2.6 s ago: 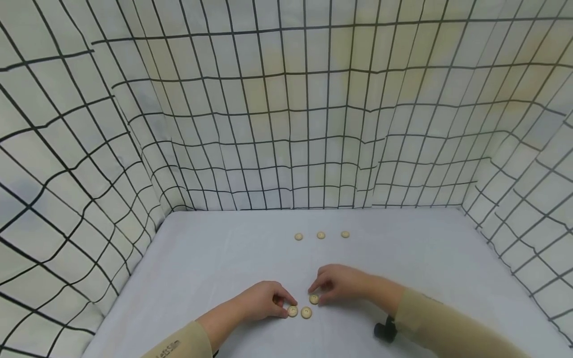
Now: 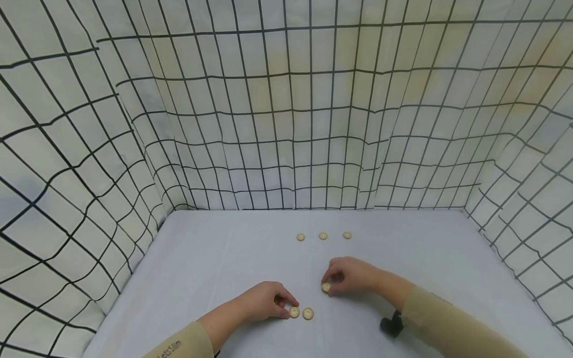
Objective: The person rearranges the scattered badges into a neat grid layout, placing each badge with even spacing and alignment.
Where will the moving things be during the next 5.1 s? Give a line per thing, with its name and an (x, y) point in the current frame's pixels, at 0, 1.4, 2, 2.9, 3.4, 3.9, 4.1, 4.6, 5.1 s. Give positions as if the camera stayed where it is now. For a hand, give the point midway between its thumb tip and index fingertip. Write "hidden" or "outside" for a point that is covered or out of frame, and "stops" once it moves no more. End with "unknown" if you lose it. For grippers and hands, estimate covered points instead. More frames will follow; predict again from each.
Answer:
round wooden badge: (326, 287) (350, 251) stops
right hand: (314, 287) (338, 251) (339, 248) (339, 248) (339, 248) (339, 248) (340, 248) (339, 251) (328, 264)

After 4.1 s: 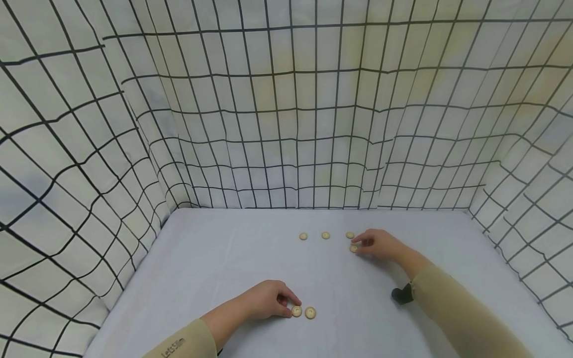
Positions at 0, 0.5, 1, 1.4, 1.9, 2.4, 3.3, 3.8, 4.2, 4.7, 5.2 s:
right hand: (343, 247) (341, 251) (331, 263) (319, 281) (307, 302) (301, 309) (300, 312) (300, 313) (300, 314) (301, 314) (303, 306)

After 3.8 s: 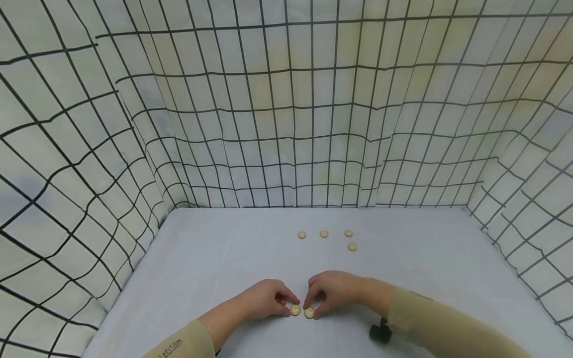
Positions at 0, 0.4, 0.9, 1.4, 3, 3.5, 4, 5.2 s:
round wooden badge: (309, 312) (310, 313) (311, 313) (313, 305) (330, 259) (329, 250) (327, 249) (326, 246)
right hand: (299, 312) (299, 313) (299, 313) (302, 305) (317, 259) (317, 251) stops

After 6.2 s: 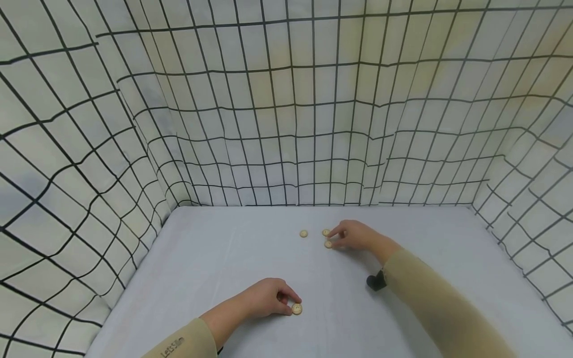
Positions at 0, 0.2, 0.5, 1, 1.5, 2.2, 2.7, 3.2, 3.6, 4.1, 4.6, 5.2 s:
right hand: (318, 241) (322, 240) (330, 239) (342, 241) stops

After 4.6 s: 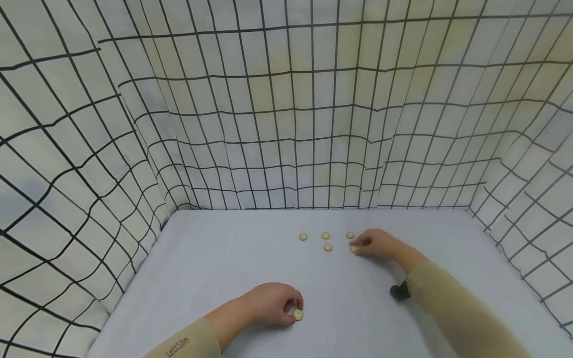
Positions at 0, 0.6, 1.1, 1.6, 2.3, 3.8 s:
round wooden badge: (298, 314) (298, 305) (295, 279) (297, 258) (299, 250) (301, 251)
left hand: (286, 313) (286, 304) (284, 278) (285, 259) (288, 248) (291, 248)

